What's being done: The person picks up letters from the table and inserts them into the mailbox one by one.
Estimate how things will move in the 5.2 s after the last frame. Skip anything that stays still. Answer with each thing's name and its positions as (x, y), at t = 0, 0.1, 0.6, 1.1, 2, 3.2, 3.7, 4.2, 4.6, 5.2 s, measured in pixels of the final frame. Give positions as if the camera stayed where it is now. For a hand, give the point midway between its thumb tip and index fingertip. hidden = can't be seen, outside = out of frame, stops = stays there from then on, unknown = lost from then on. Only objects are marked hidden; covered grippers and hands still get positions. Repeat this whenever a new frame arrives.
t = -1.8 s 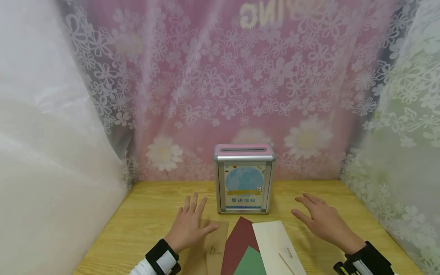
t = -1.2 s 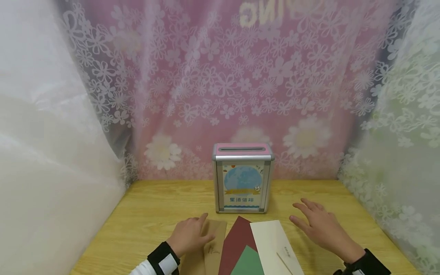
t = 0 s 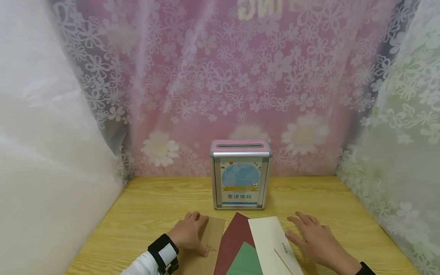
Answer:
brown envelope: (202, 255) (202, 255) (200, 249) (199, 247) (187, 219) (241, 133) (240, 109) (238, 116) (239, 129) (238, 137)
left hand: (212, 233) (212, 233) (209, 229) (205, 227) (194, 185) (230, 125) (230, 109) (230, 114) (232, 128) (233, 128)
right hand: (288, 225) (288, 224) (286, 221) (286, 220) (278, 204) (260, 138) (257, 111) (255, 117) (261, 103) (253, 129)

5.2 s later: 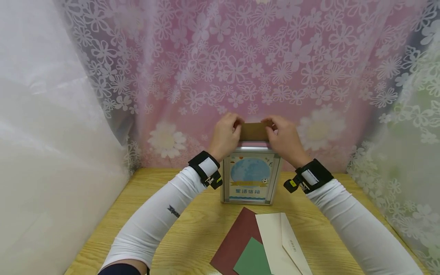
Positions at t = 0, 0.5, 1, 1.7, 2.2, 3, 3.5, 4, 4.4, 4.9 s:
dark red envelope: (236, 241) (236, 241) (236, 241) (236, 241) (238, 245) (234, 245) (234, 246) (232, 247) (229, 245) (224, 242)
left hand: (245, 123) (244, 137) (237, 139) (233, 196) (244, 232) (241, 225) (240, 222) (235, 222) (232, 220) (223, 216)
right hand: (267, 124) (264, 138) (277, 141) (295, 170) (294, 187) (292, 195) (293, 195) (294, 196) (295, 199) (296, 199)

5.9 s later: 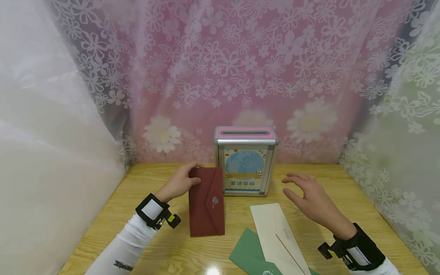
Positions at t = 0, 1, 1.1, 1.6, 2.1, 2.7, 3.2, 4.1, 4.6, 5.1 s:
dark red envelope: (206, 202) (247, 180) (249, 174) (255, 132) (255, 103) (253, 101) (247, 116) (248, 124) (247, 131) hidden
left hand: (206, 173) (242, 154) (242, 148) (241, 137) (241, 114) (241, 107) (235, 103) (240, 112) (238, 128) (238, 130)
right hand: (285, 186) (261, 179) (263, 174) (269, 135) (268, 106) (266, 101) (260, 117) (264, 111) (261, 128) (260, 131)

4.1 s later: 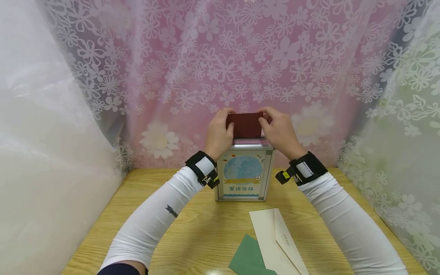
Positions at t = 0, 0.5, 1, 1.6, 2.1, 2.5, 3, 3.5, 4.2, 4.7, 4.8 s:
cream envelope: (277, 244) (277, 244) (277, 244) (277, 244) (277, 244) (277, 244) (277, 244) (279, 244) (278, 239) (277, 230) (277, 228)
left hand: (237, 117) (236, 132) (235, 135) (235, 147) (254, 190) (263, 208) (268, 224) (264, 225) (262, 210) (261, 197) (260, 194)
right hand: (261, 116) (258, 132) (257, 135) (273, 140) (286, 157) (288, 171) (292, 184) (290, 187) (292, 192) stops

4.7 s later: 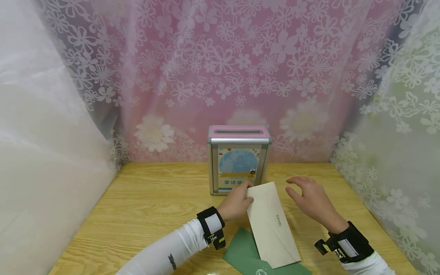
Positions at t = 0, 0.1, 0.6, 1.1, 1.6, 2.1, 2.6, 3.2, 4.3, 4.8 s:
cream envelope: (272, 224) (271, 222) (268, 210) (269, 198) (268, 190) (268, 174) (261, 167) (255, 143) (244, 98) (242, 98)
left hand: (256, 192) (255, 189) (252, 180) (252, 171) (251, 166) (251, 170) (246, 160) (240, 135) (229, 93) (227, 94)
right hand: (289, 186) (289, 185) (288, 183) (277, 180) (279, 179) (285, 167) (285, 152) (283, 122) (272, 75) (268, 75)

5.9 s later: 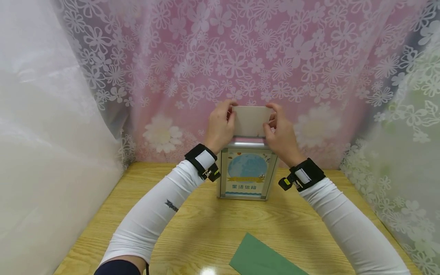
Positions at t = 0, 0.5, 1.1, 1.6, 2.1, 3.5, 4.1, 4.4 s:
cream envelope: (251, 125) (249, 131) (249, 136) hidden hidden hidden hidden hidden
green envelope: (266, 264) (266, 264) (266, 264) (266, 264) (266, 264) (281, 272) (281, 263) (280, 262)
left hand: (239, 108) (237, 124) (237, 134) (237, 134) (245, 146) (275, 263) (274, 254) (271, 253)
right hand: (268, 114) (265, 127) (265, 134) (269, 135) (286, 142) (297, 186) (295, 190) (296, 190)

